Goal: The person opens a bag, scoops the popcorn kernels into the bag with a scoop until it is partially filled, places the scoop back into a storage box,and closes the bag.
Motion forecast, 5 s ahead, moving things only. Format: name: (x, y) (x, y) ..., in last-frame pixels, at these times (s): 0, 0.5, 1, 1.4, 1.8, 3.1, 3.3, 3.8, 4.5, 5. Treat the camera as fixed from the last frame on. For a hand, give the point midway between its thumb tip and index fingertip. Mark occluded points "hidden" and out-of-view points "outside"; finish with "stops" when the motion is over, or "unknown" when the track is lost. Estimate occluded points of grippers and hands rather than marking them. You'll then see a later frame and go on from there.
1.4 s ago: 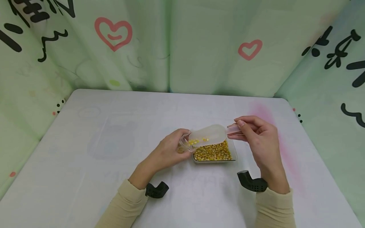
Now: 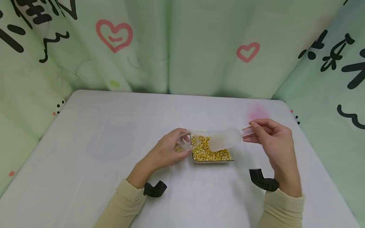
translucent plastic scoop: (227, 139) (230, 139) (232, 142) (235, 142) (233, 145) (228, 148) (227, 149) (225, 150) (221, 152) (220, 151)
right hand: (253, 124) (254, 125) (253, 126) (254, 126) (249, 128) (246, 134) (246, 135) (245, 140) (240, 145) (239, 143)

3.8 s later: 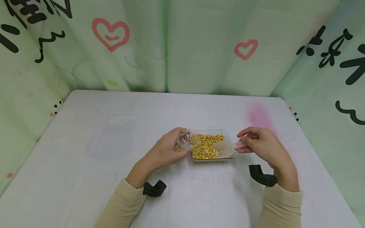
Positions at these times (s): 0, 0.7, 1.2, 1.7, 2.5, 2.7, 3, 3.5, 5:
translucent plastic scoop: (224, 148) (220, 150) (218, 149) (216, 150) (212, 149) (211, 149) (211, 148) (209, 148) (208, 148)
right hand: (243, 138) (238, 143) (238, 141) (236, 140) (233, 138) (231, 139) stops

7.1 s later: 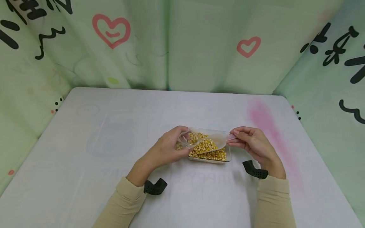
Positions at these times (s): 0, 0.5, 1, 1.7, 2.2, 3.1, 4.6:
translucent plastic scoop: (213, 143) (214, 141) (216, 140) (219, 138) (221, 133) (214, 134) (211, 134)
right hand: (236, 133) (237, 132) (241, 130) (246, 129) (249, 126) (245, 125) (241, 125)

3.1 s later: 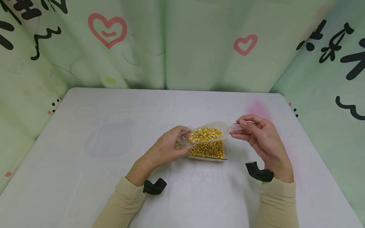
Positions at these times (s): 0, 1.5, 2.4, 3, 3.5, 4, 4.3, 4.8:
translucent plastic scoop: (212, 132) (209, 132) (221, 128) (224, 134) (227, 135) (228, 137) (225, 138) (222, 139)
right hand: (242, 123) (238, 123) (252, 121) (250, 124) (250, 124) (249, 126) (246, 128) (242, 129)

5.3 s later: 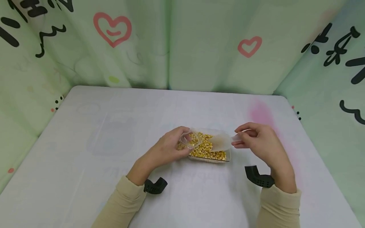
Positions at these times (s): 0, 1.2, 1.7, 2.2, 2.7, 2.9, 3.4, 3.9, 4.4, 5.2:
translucent plastic scoop: (221, 142) (216, 141) (215, 142) (211, 144) (209, 144) (209, 144) (209, 144) (211, 143) (212, 143) (214, 141)
right hand: (241, 133) (237, 135) (236, 134) (231, 136) (230, 136) (230, 136) (229, 136) (232, 136) (234, 135) (236, 134)

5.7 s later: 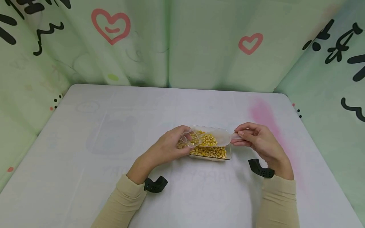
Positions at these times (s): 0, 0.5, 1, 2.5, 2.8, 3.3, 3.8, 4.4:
translucent plastic scoop: (217, 137) (219, 134) (220, 130) (211, 134) stops
right hand: (240, 132) (245, 129) (248, 127) (240, 127) stops

